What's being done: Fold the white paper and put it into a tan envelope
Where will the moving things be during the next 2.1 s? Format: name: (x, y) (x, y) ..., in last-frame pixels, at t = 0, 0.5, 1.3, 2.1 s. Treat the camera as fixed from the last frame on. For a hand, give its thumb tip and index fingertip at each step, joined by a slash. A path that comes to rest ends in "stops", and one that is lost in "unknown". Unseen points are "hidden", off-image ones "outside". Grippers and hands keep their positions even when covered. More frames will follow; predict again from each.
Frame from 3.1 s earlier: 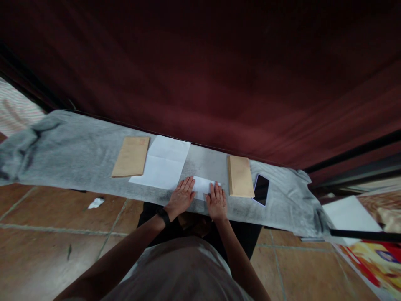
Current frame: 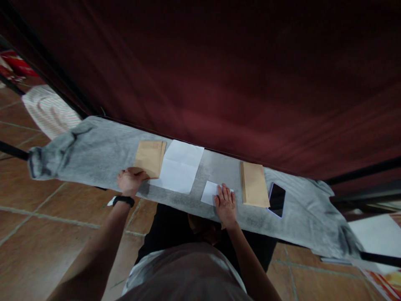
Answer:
tan envelope: (147, 159) (154, 164) (199, 185) (197, 187)
left hand: (145, 173)/(133, 171) (166, 179)/(165, 177) (218, 211)/(215, 215) (210, 210)/(219, 183)
right hand: (217, 198)/(219, 187) (217, 197)/(219, 188) (219, 193)/(216, 192) (217, 198)/(215, 195)

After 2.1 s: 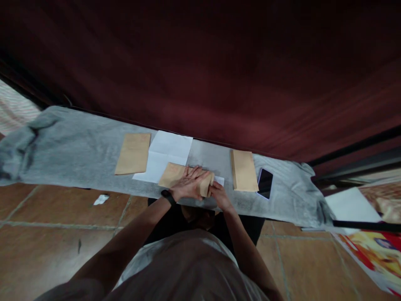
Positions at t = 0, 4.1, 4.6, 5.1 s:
tan envelope: (186, 179) (196, 193) (194, 192) (192, 188)
left hand: (201, 199)/(209, 173) (192, 203)/(207, 191) (192, 200)/(208, 188) (190, 195)/(206, 183)

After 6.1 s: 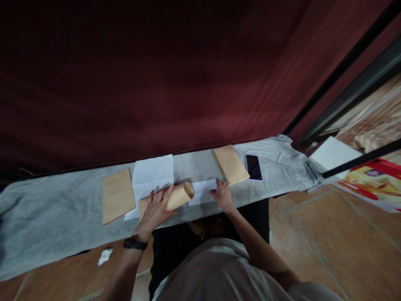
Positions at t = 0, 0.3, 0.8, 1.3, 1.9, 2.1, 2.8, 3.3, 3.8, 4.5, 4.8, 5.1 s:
folded white paper: (203, 191) (210, 183) (207, 188) (207, 191) (217, 191) (214, 194) (213, 191) (212, 190) (207, 194) (214, 192) stops
tan envelope: (167, 200) (168, 199) (167, 201) (167, 197) (169, 195) (169, 196) (173, 199) (173, 200) (175, 201) (187, 198) (190, 194) (186, 195)
left hand: (174, 208)/(172, 186) (175, 208)/(173, 185) (177, 206)/(175, 184) (180, 213)/(177, 186) (181, 212)/(191, 184) (184, 210)/(189, 182) (186, 213)/(192, 185) (188, 213)/(191, 183) (192, 212)/(192, 183) (204, 212)/(204, 185) (200, 208)/(195, 195) (191, 204)/(193, 203)
right hand: (213, 191)/(215, 186) (221, 183)/(221, 182) (219, 185)/(219, 188) (217, 185)/(217, 188) (226, 191)/(223, 192) (224, 194)/(222, 195) (221, 186)/(221, 189) (219, 185)/(221, 188) (216, 194)/(214, 195) (210, 197)/(210, 202) (211, 193)/(211, 199) (209, 194)/(210, 203)

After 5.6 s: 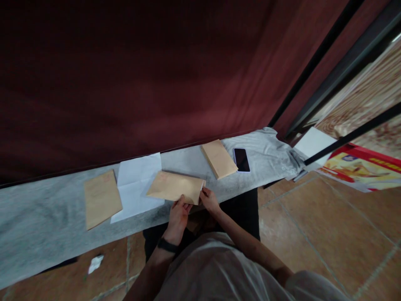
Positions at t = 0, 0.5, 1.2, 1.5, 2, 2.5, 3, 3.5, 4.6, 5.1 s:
tan envelope: (177, 187) (185, 174) stops
left hand: (186, 196)/(183, 195) (188, 182)/(185, 181) (184, 181)/(180, 173) (188, 188)/(189, 178) (191, 193)/(191, 187) (191, 197)/(190, 187) (190, 195)/(189, 189) (195, 166)/(195, 156) (198, 193)/(200, 181) (199, 206)/(199, 193)
right hand: (198, 192)/(199, 197) (200, 189)/(202, 196) (200, 194)/(197, 184) (200, 192)/(197, 185) (201, 191)/(197, 185) (202, 191)/(198, 185) (200, 192)/(198, 186) (199, 191)/(197, 186) (203, 189)/(198, 186) (194, 184)/(190, 176)

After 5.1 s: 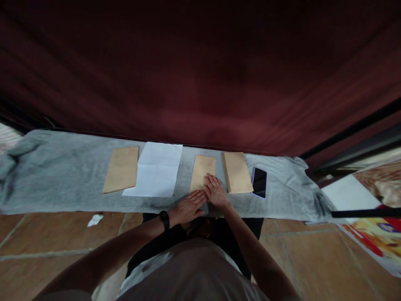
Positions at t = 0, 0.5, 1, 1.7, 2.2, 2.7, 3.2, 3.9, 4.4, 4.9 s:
left hand: (204, 212)/(208, 199) (199, 211)/(203, 200) (198, 206)/(202, 198) (213, 174)/(216, 166) (212, 181)/(215, 172) (205, 198)/(210, 188) (194, 202)/(201, 198) (193, 204)/(201, 197) (196, 211)/(199, 197) (194, 201)/(196, 192)
right hand: (206, 188)/(204, 178) (205, 172)/(206, 162) (204, 202)/(204, 189) (204, 209)/(203, 195) (205, 208)/(203, 196) (209, 208)/(205, 199) (211, 199)/(207, 198) (199, 208)/(198, 196) (206, 209)/(205, 197) (209, 208)/(208, 197)

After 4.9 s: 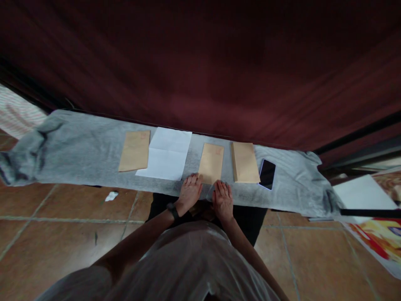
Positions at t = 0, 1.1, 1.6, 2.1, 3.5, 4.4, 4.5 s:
left hand: (201, 185)/(202, 178) (212, 177)/(206, 168) (199, 176)/(201, 167) (219, 158)/(222, 151) (209, 199)/(213, 184) (205, 199)/(208, 187) (205, 199)/(208, 187)
right hand: (215, 193)/(214, 183) (215, 178)/(212, 182) (210, 190)/(210, 179) (207, 192)/(210, 179) (214, 192)/(215, 180) (207, 194)/(207, 183) (208, 194)/(208, 183)

